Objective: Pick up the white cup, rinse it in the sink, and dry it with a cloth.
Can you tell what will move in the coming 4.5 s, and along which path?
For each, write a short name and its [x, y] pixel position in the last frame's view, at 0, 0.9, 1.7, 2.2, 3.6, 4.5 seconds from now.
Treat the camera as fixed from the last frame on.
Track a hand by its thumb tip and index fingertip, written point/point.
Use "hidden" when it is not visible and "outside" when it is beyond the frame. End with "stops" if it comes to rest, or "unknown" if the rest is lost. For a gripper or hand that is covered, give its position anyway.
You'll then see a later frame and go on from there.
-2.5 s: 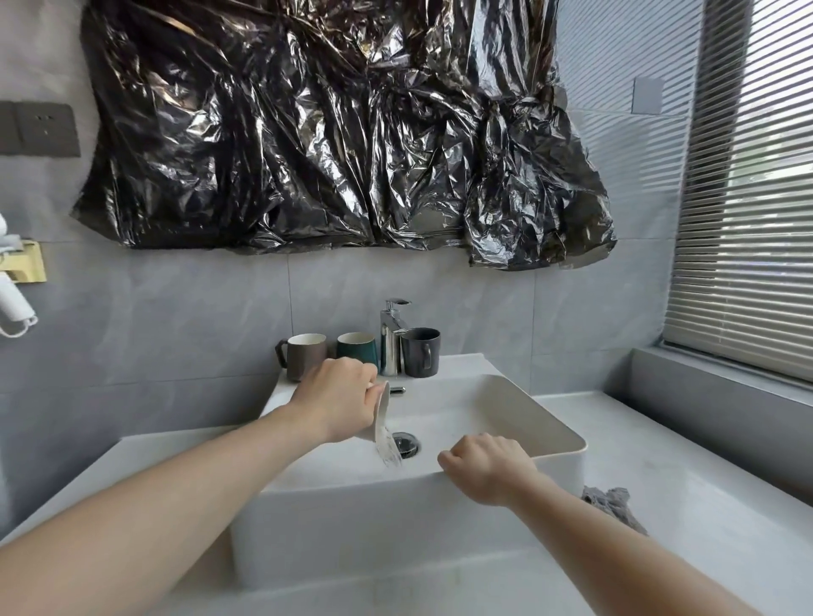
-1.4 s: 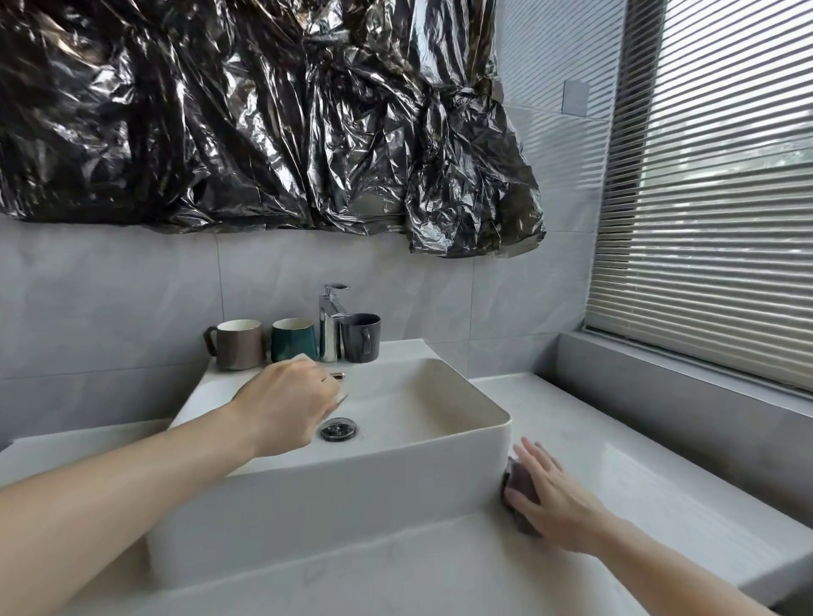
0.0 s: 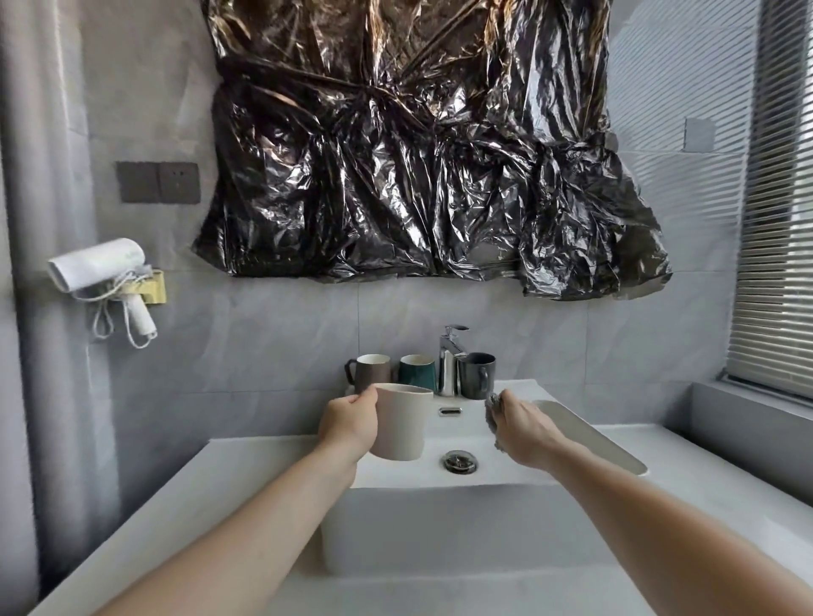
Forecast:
white cup: [401, 422] [401, 452] outside outside [391, 579] [405, 581]
gray cloth: [493, 414] [440, 417] [444, 581] outside [420, 594] [445, 580]
left hand: [377, 385]/[375, 412] [370, 426]/[356, 453] [359, 581]/outside [361, 575]/outside [405, 536]/[405, 561] [386, 528]/[426, 533]
right hand: [499, 413]/[501, 421] [438, 422]/[431, 390] [435, 575]/[413, 546] [451, 568]/[426, 562] [427, 587]/[421, 522] [446, 552]/[420, 552]

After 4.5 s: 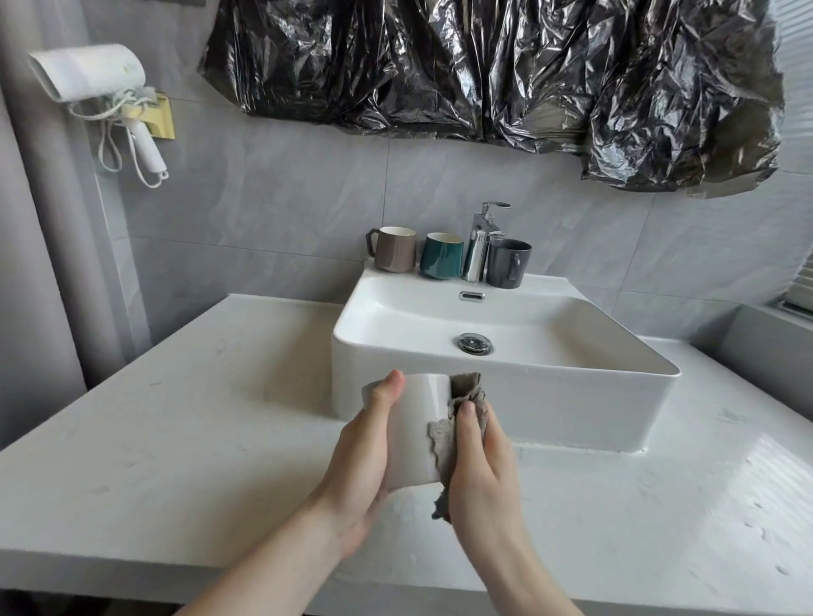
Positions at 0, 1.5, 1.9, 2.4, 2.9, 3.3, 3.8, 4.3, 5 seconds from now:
white cup: [413, 429] [415, 435] [410, 432] [438, 411] [413, 398] [408, 382] [412, 383] [420, 437] [399, 415]
gray cloth: [457, 432] [468, 423] [467, 425] [419, 514] [479, 412] [452, 414] [427, 481] [480, 450] [432, 467]
left hand: [399, 380]/[440, 393] [430, 397]/[439, 389] [409, 390]/[425, 382] [420, 374]/[454, 374] [398, 350]/[430, 359] [394, 346]/[472, 376] [406, 353]/[419, 372] [417, 413]/[433, 396] [419, 407]/[421, 408]
right hand: [461, 409]/[434, 405] [475, 404]/[445, 381] [472, 406]/[440, 377] [451, 435]/[431, 430] [490, 374]/[456, 373] [443, 452]/[469, 383] [429, 463]/[423, 404] [476, 465]/[440, 423] [445, 480]/[432, 410]

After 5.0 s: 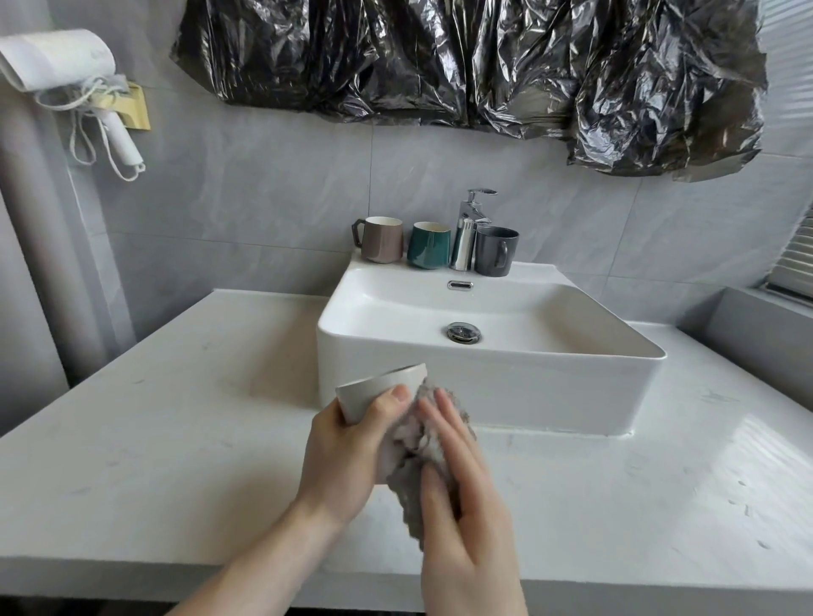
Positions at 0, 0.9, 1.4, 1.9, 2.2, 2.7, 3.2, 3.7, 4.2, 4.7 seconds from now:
white cup: [384, 406] [388, 420] [373, 420] [360, 415] [368, 420] [372, 422] [363, 414] [369, 415] [365, 413] [374, 415]
gray cloth: [417, 457] [465, 447] [393, 424] [389, 436] [377, 424] [397, 439] [368, 416] [395, 412] [385, 416] [431, 403]
left hand: [403, 397]/[407, 399] [401, 465]/[376, 376] [384, 465]/[376, 381] [396, 454]/[368, 372] [388, 465]/[370, 380] [389, 467]/[377, 380] [388, 452]/[367, 372] [388, 461]/[369, 372] stops
right hand: [430, 470]/[416, 400] [471, 451]/[454, 409] [393, 430]/[388, 435] [382, 417]/[377, 441] [382, 409]/[382, 429] [406, 429]/[376, 422] [377, 421]/[380, 440] [413, 411]/[390, 408] [388, 415]/[387, 431] [448, 403]/[418, 382]

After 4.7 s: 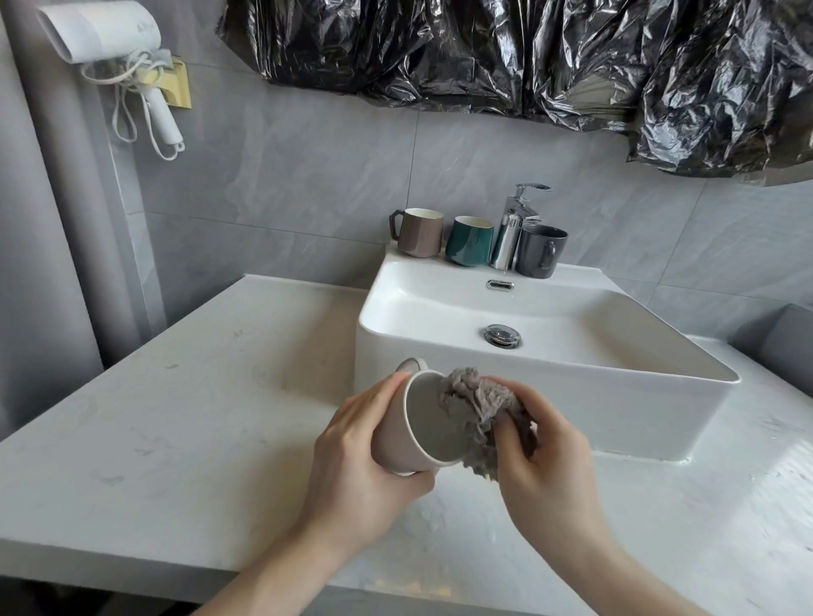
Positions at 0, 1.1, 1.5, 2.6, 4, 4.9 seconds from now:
white cup: [419, 423] [394, 418] [419, 423] [433, 434] [409, 416] [382, 410]
gray cloth: [485, 417] [422, 440] [486, 410] [500, 416] [482, 412] [458, 426]
left hand: [431, 472]/[415, 371] [435, 469]/[418, 393] [440, 479]/[417, 378] [451, 495]/[425, 405] [443, 469]/[408, 370] [386, 417]/[407, 399]
right hand: [502, 418]/[474, 393] [471, 444]/[412, 434] [520, 418]/[480, 386] [486, 392]/[496, 411] [505, 434]/[462, 412] [466, 411]/[449, 380]

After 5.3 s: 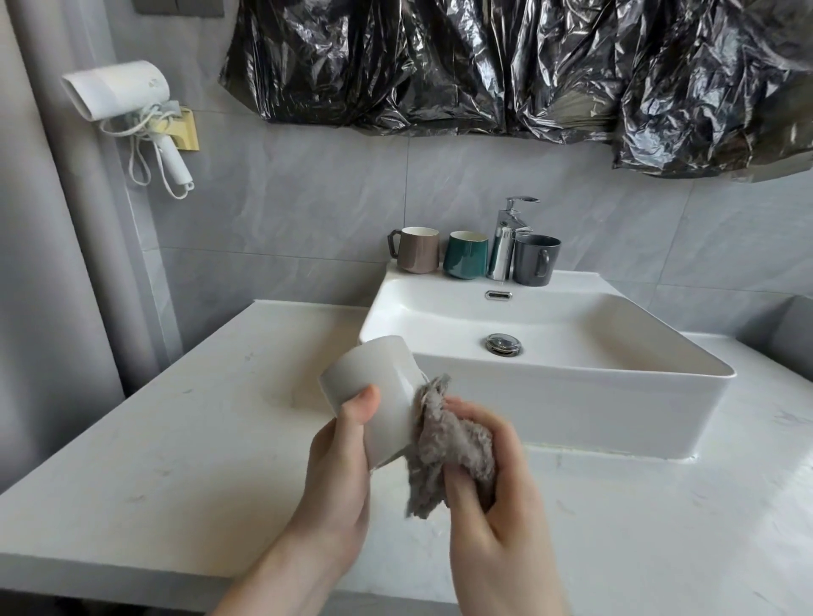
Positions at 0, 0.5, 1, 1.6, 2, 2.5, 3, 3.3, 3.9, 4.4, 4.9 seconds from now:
white cup: [377, 399] [403, 394] [421, 440] [411, 437] [407, 420] [454, 380] [491, 339] [450, 298] [483, 268] [490, 261] [323, 261]
gray cloth: [445, 447] [453, 474] [489, 456] [504, 484] [613, 466] [631, 484] [740, 451] [736, 444] [698, 346] [701, 356] hidden
left hand: [376, 391]/[406, 395] [413, 398]/[412, 415] [455, 476]/[415, 417] [439, 497]/[405, 395] [436, 486]/[407, 397] [488, 453]/[452, 347] [518, 407]/[491, 316] [486, 359]/[446, 270] [513, 309]/[486, 245] [517, 292]/[488, 241] [350, 283]/[314, 250]
right hand: [454, 463]/[438, 419] [451, 443]/[442, 438] [477, 452]/[470, 438] [512, 473]/[500, 450] [624, 496]/[595, 451] [629, 497]/[613, 450] [745, 470]/[745, 430] [717, 440]/[730, 443] [690, 357]/[702, 365] [656, 315]/[654, 317] [445, 251]/[435, 235]

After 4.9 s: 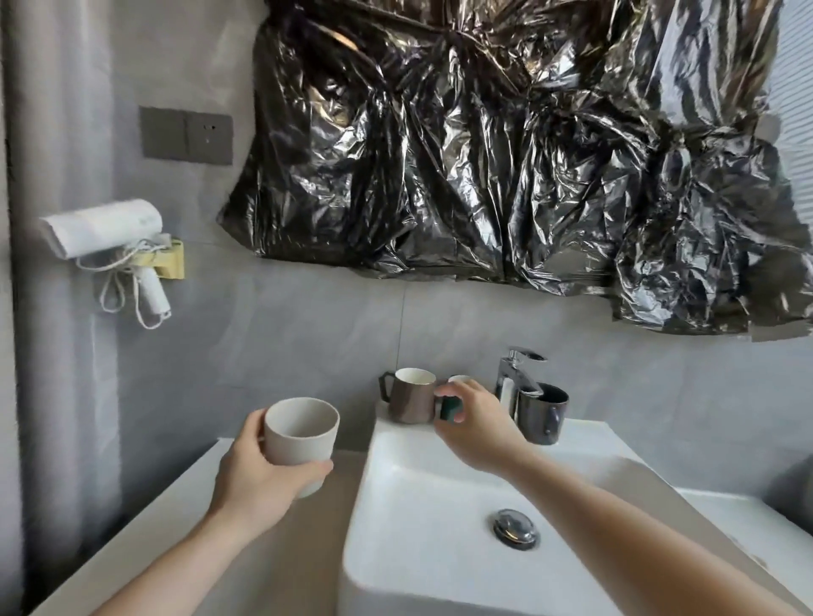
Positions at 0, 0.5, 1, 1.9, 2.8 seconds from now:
white cup: [301, 439] [249, 463] [256, 463] [246, 460] [269, 441]
brown mug: [412, 396] [404, 395] [346, 391] [311, 454] [307, 451]
left hand: [332, 472]/[292, 421] [271, 489]/[243, 450] [281, 484]/[243, 455] [234, 476]/[211, 434] [264, 467]/[255, 481]
right hand: [445, 422]/[433, 398] [416, 397]/[405, 381] [354, 393]/[351, 381] [332, 451]/[328, 445] [318, 456]/[325, 441]

